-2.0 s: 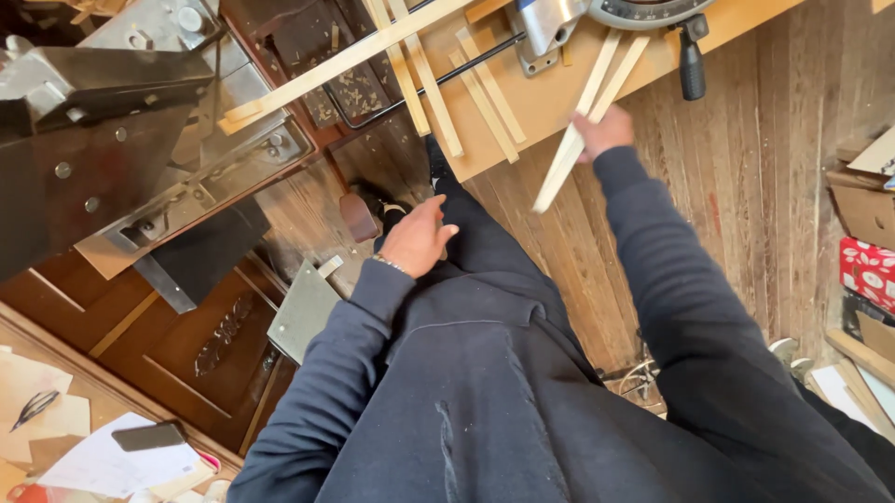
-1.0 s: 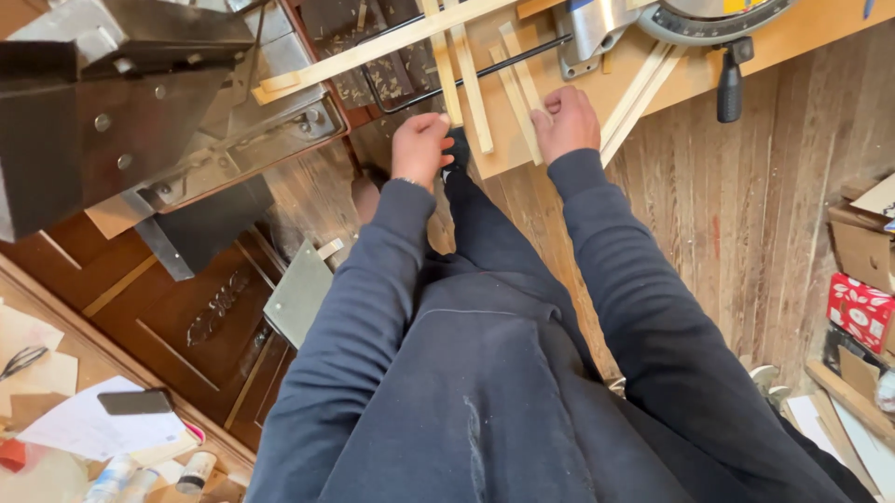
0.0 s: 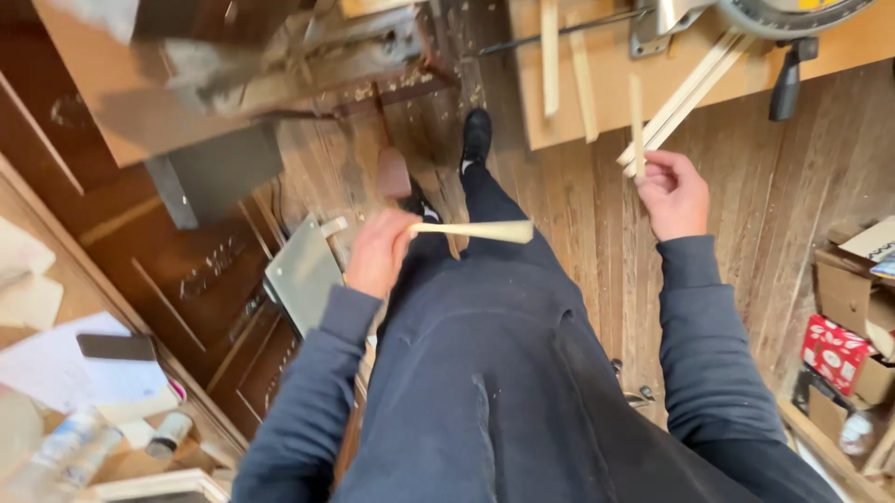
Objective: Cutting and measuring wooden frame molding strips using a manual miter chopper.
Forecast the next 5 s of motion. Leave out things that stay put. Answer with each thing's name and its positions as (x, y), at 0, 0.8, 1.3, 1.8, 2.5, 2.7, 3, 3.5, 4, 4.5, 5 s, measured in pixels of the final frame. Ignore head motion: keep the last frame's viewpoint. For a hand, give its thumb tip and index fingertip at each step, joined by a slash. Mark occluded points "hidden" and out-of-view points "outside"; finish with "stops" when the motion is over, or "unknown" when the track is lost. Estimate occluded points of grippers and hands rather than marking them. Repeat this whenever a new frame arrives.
short mitered wooden strip: (468, 229) (431, 241) (419, 208) (421, 202) (421, 141) (428, 177) (447, 205) (494, 156) (505, 116) (495, 47) outside
short mitered wooden strip: (638, 129) (406, 197) (403, 193) (414, 210) (410, 160) (423, 188) (476, 201) (529, 149) (569, 140) (618, 129) (603, 84)
short mitered wooden strip: (583, 81) (583, 81) (583, 81) (583, 81) (583, 81) (583, 81) (583, 81) (583, 81) (583, 81) (583, 81) (616, 94)
left hand: (409, 228)/(412, 217) (363, 222)/(370, 207) (387, 205)/(356, 158) (376, 190)/(351, 136) (369, 110)/(371, 93) (395, 151)/(389, 105) (430, 180)/(414, 140) (492, 102)/(496, 84) (516, 68)/(518, 51) (523, 45)/(523, 38) (497, 150)/(485, 149)
right hand: (640, 178)/(648, 155) (434, 247)/(428, 229) (425, 248)/(421, 221) (429, 254)/(420, 223) (415, 204)/(408, 165) (430, 225)/(427, 208) (477, 240)/(481, 226) (537, 183)/(534, 177) (541, 174)/(540, 175) (596, 150)/(599, 156) (598, 122)/(618, 109)

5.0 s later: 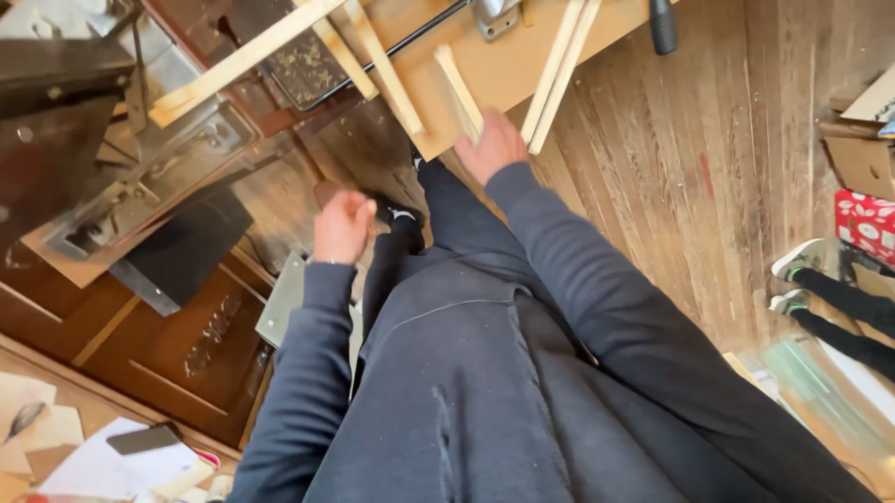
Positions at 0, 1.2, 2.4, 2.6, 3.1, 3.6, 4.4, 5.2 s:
short mitered wooden strip: (460, 92) (544, 194) (784, 177) (776, 179) (780, 178) (815, 186) (789, 186) (792, 192)
short mitered wooden strip: (461, 109) (538, 184) (784, 164) (776, 169) (781, 166) (819, 171) (785, 176) (789, 182)
medium mitered wooden strip: (552, 70) (503, 164) (603, 157) (603, 163) (652, 147) (696, 130) (672, 141) (679, 146)
medium mitered wooden strip: (565, 77) (517, 148) (705, 147) (702, 150) (703, 147) (730, 149) (710, 153) (712, 158)
left hand: (371, 203)/(364, 204) (551, 187)/(558, 174) (678, 145)/(689, 149) (674, 152)/(685, 154) (757, 140)/(751, 138) (792, 124)/(802, 116) (736, 134)/(744, 140) (746, 138)/(757, 147)
right hand: (463, 136)/(480, 115) (515, 234)/(515, 226) (768, 163)/(752, 149) (760, 166)/(749, 151) (765, 164)/(749, 150) (796, 176)/(781, 153) (765, 174)/(760, 164) (772, 177)/(769, 168)

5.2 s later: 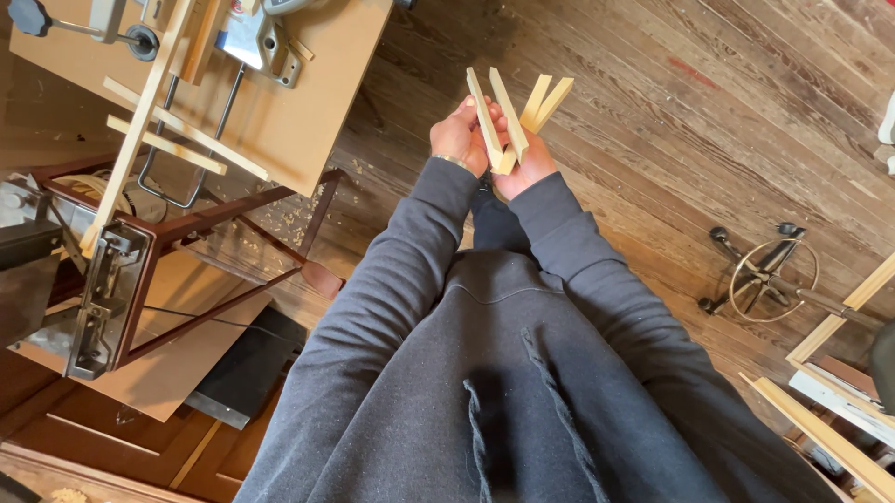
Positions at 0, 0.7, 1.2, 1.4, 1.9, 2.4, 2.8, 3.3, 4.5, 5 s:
short mitered wooden strip: (544, 115) (484, 102) (315, 217) (288, 299) (295, 379) (290, 384) (276, 379) (342, 277) outside outside
short mitered wooden strip: (531, 109) (467, 100) (305, 223) (285, 303) (290, 385) (287, 388) (271, 382) (333, 279) outside outside
medium mitered wooden strip: (484, 120) (436, 129) (283, 271) (275, 342) (284, 422) (280, 423) (268, 418) (314, 293) outside outside
medium mitered wooden strip: (508, 115) (444, 125) (279, 266) (274, 339) (281, 420) (278, 421) (258, 414) (319, 289) outside outside
left hand: (471, 99)/(485, 99) (424, 114)/(428, 95) (303, 272)/(278, 267) (290, 345)/(283, 334) (290, 426)/(302, 411) (282, 429)/(292, 410) (263, 424)/(273, 400) (325, 280)/(308, 257) outside (423, 151)/(426, 141)
right hand: (511, 116)/(500, 112) (448, 139)/(437, 128) (330, 263)/(323, 252) (324, 329)/(317, 320) (328, 391)/(326, 389) (326, 395)/(324, 392) (317, 396)/(317, 390) (347, 295)/(349, 302) outside outside

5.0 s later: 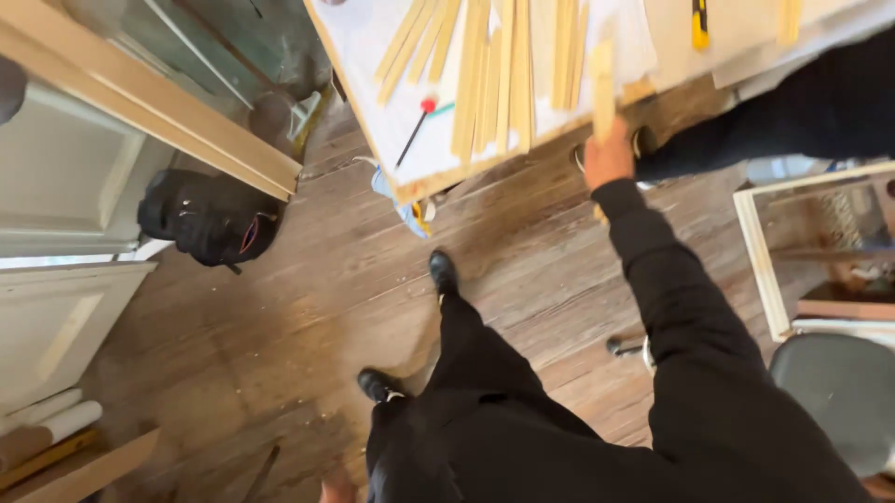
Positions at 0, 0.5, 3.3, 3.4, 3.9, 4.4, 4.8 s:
short mitered wooden strip: (604, 101) (584, 110) hidden hidden hidden hidden hidden
short mitered wooden strip: (600, 101) (580, 113) hidden hidden hidden hidden hidden
medium mitered wooden strip: (606, 119) (597, 98) hidden hidden hidden hidden hidden
medium mitered wooden strip: (608, 119) (603, 97) hidden hidden hidden hidden hidden
left hand: (353, 482)/(352, 471) outside outside outside outside outside outside
right hand: (592, 138)/(612, 114) (563, 139)/(608, 111) outside outside outside outside outside

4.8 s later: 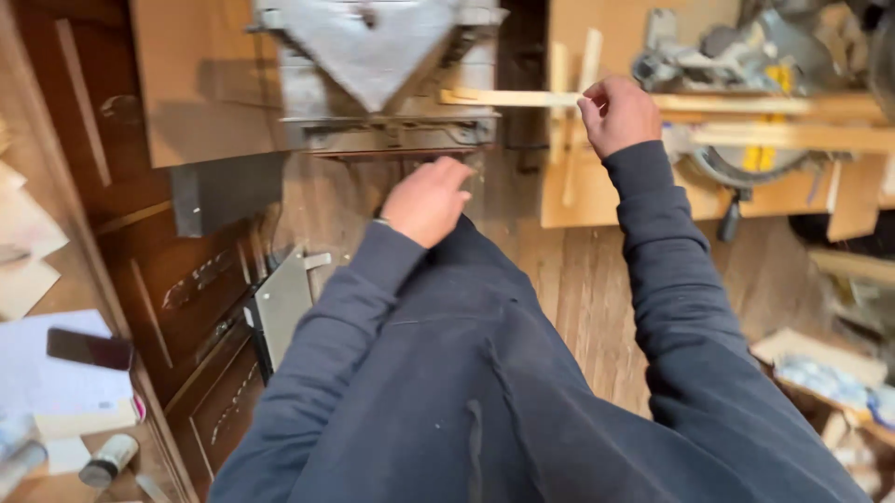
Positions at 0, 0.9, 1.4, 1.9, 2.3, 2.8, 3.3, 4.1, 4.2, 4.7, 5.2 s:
medium mitered wooden strip: (582, 105) (577, 280) (458, 264) (434, 274) (442, 256) (418, 193) (437, 185) (433, 198) (440, 188) (391, 172) (192, 222)
very long wooden molding strip: (713, 103) (713, 103) (713, 103) (713, 103) (713, 103) (677, 157) (673, 161) (666, 159) (666, 157) (650, 158) (549, 189)
small wooden offcut: (473, 111) (473, 111) (473, 111) (461, 119) (471, 123) (482, 188) (482, 202) (487, 202) (483, 201) (544, 157) (598, 157)
left hand: (465, 201)/(463, 181) (482, 217)/(480, 197) (464, 278)/(459, 255) (419, 287)/(405, 278) (428, 260)/(407, 258) (427, 210)/(407, 175) (449, 206)/(430, 185) (450, 211)/(434, 196) (450, 215)/(439, 188) (421, 203)/(415, 203) (231, 212)/(226, 211)
right hand: (581, 113)/(586, 99) (576, 324)/(573, 318) (496, 157)/(498, 149) (476, 126)/(475, 112) (480, 125)/(478, 116) (487, 186)/(491, 177) (490, 204)/(491, 194) (498, 206)/(500, 197) (496, 206)/(500, 197) (537, 170)/(551, 157) (597, 163)/(614, 154)

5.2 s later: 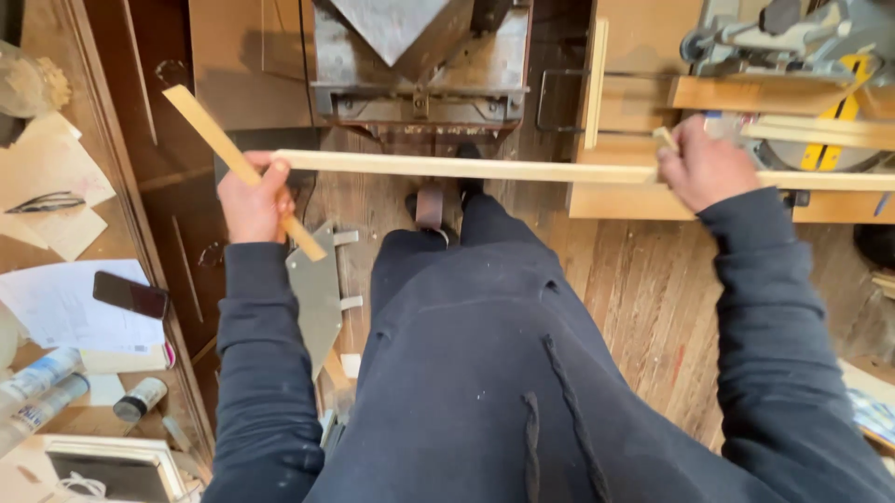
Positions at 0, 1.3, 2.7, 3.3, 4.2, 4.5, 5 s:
medium mitered wooden strip: (245, 172) (228, 85) (214, 47) (163, 68) (256, 62) (319, 46) (346, 61)
very long wooden molding strip: (601, 173) (463, 69) (457, 78) (460, 86) (466, 79) (448, 59) (450, 56)
left hand: (284, 161)/(279, 160) (244, 62)/(250, 64) (203, 37)/(204, 27) (159, 68)/(146, 73) (224, 88)/(223, 71) (289, 50)/(300, 34) (315, 61)/(336, 49)
right hand: (665, 146)/(685, 137) (612, 53)/(614, 37) (500, 80)/(496, 61) (509, 84)/(502, 59) (507, 71)/(505, 59) (505, 63)/(504, 54) (436, 91)/(423, 71)

